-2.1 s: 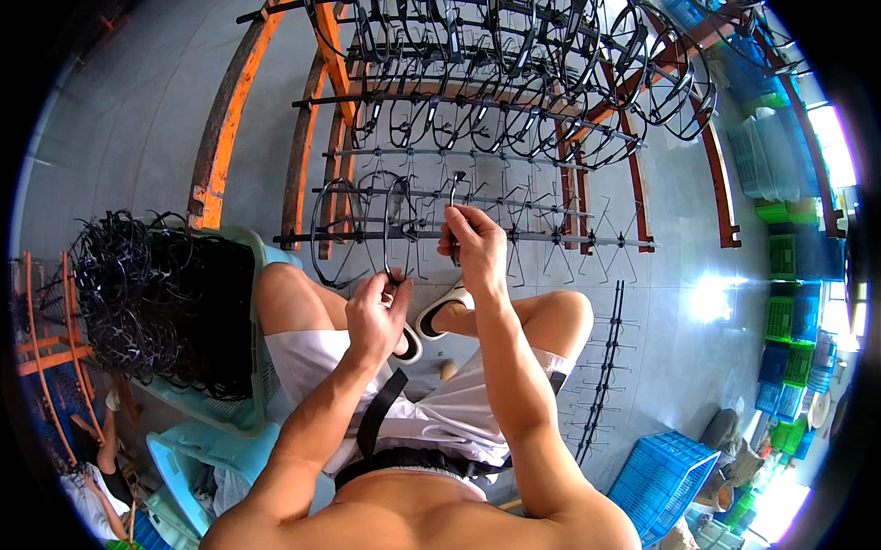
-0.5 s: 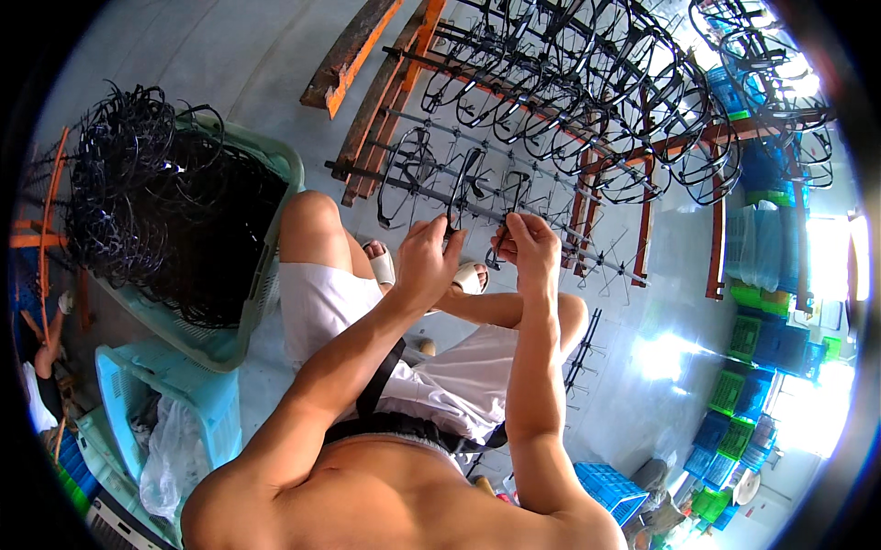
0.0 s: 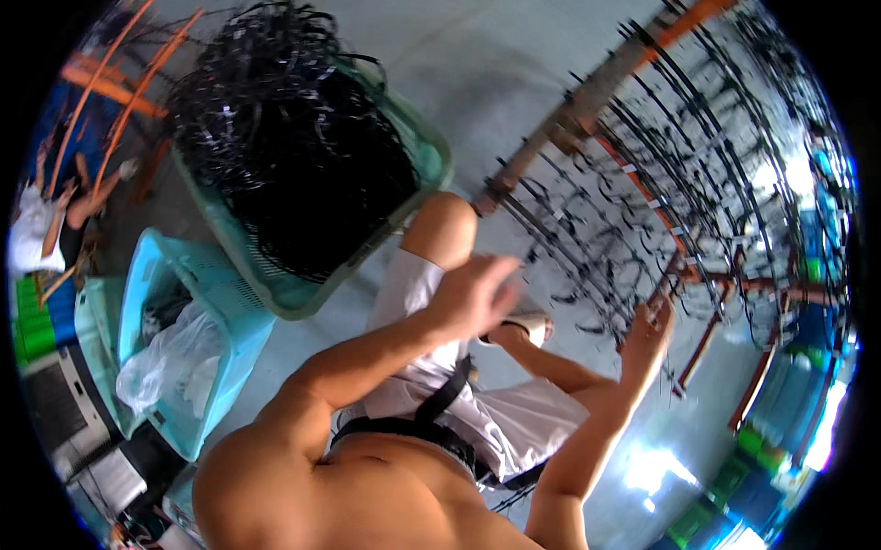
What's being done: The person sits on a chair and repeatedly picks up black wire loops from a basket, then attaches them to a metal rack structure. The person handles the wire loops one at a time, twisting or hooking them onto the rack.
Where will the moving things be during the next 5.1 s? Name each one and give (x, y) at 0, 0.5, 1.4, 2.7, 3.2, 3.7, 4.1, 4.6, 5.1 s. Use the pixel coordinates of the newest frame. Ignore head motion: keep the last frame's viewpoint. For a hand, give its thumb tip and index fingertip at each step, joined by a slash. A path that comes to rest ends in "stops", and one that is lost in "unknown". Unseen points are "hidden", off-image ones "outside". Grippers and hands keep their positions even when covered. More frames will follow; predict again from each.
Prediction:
bunch of black wire loops: hidden hidden (314, 235) (360, 221) (456, 255) (446, 296) (509, 329) (566, 384) (553, 356)
right hand: (641, 308)/(656, 299) (491, 321)/(495, 306) (368, 273)/(376, 261) (396, 220)/(392, 205) (496, 274)/(482, 237) (504, 323)/(473, 316) (502, 374)/(535, 333) (529, 434)/(555, 404) (640, 476)/(645, 451)

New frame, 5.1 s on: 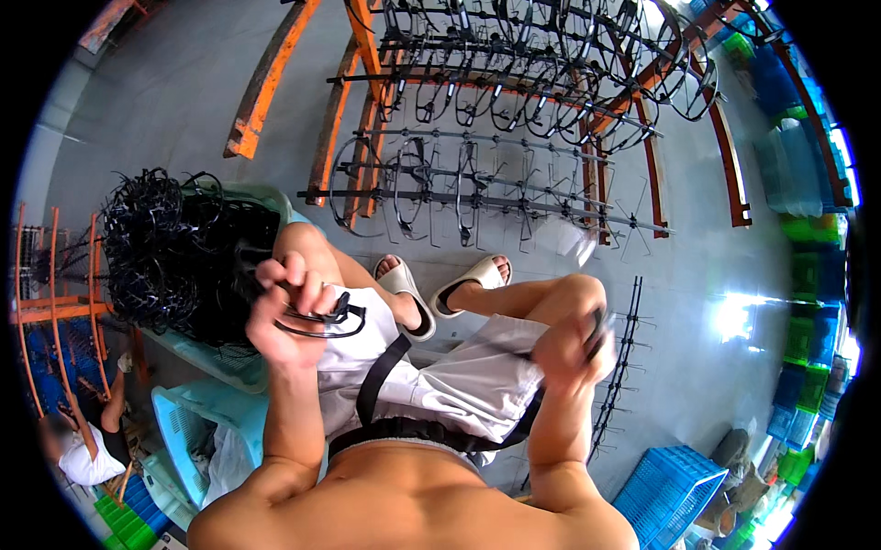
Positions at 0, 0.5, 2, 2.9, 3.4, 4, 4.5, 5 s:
bunch of black wire loops: (300, 296) (390, 265) (390, 253) (394, 248) (409, 300) (442, 274) (448, 257) (444, 255)
black wire loop: (595, 334) (507, 199) (521, 207) (522, 197) stops
black wire loop: hidden hidden hidden hidden hidden (530, 365) (581, 198) (563, 210)
left hand: (315, 308)/(320, 289) (469, 250)/(452, 245) (465, 243)/(458, 244) (462, 233)/(456, 220) (466, 318)/(466, 289) (497, 316)/(488, 305) (534, 260)/(504, 254) (524, 255)/(491, 258)
right hand: (591, 366)/(573, 331) (511, 183)/(510, 189) (523, 210)/(519, 217) (537, 212)/(545, 202) (448, 319)/(453, 302) (577, 333)/(562, 334) (572, 192)/(563, 190) (556, 184)/(544, 194)

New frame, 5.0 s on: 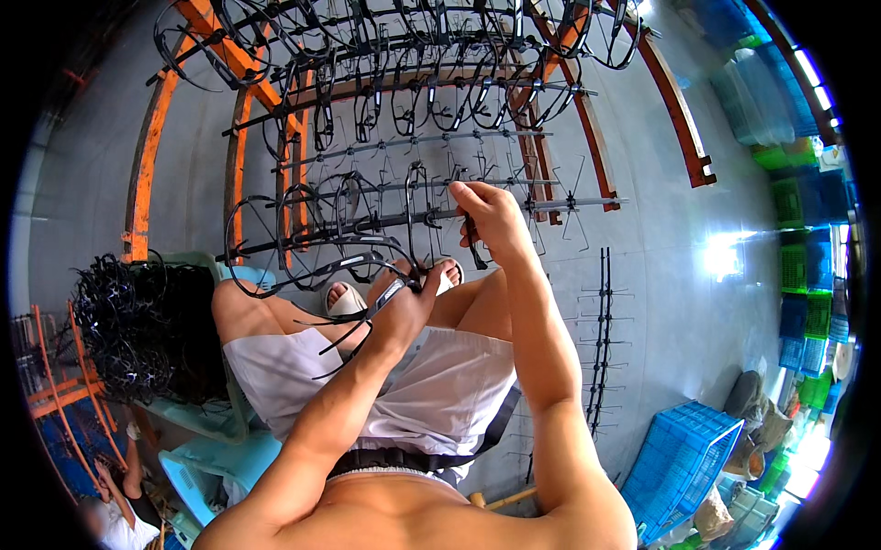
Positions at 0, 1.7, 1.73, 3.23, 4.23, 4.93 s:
bunch of black wire loops: (358, 289) (361, 282) (361, 282) (391, 326) (390, 338) hidden
black wire loop: (467, 217) (471, 209) (470, 210) (479, 203) stops
left hand: (442, 271)/(412, 280) (430, 266)/(412, 281) (430, 265)/(413, 279) (410, 329)/(430, 288) (458, 374)/(453, 355) (350, 450)/(376, 440)
right hand: (457, 186)/(452, 199) (464, 209)/(464, 196) (466, 211)/(463, 198) (431, 332)/(430, 329) (477, 280)/(466, 254) (693, 244)/(679, 215)

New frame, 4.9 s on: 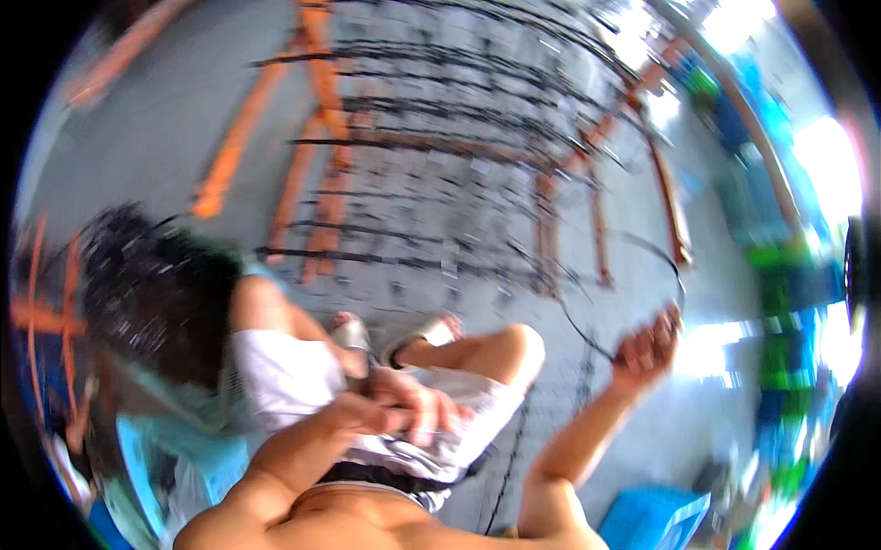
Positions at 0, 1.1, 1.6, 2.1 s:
bunch of black wire loops: hidden (462, 325) (463, 308) (457, 306)
black wire loop: (619, 293) (546, 272) (547, 279) (549, 280)
left hand: (389, 438)/(421, 429) (512, 317)/(499, 319) (514, 303)/(501, 307) (513, 304)/(501, 307)
right hand: (675, 326)/(667, 303) (553, 262)/(550, 260) (550, 275)/(549, 276) (557, 271)/(552, 270)

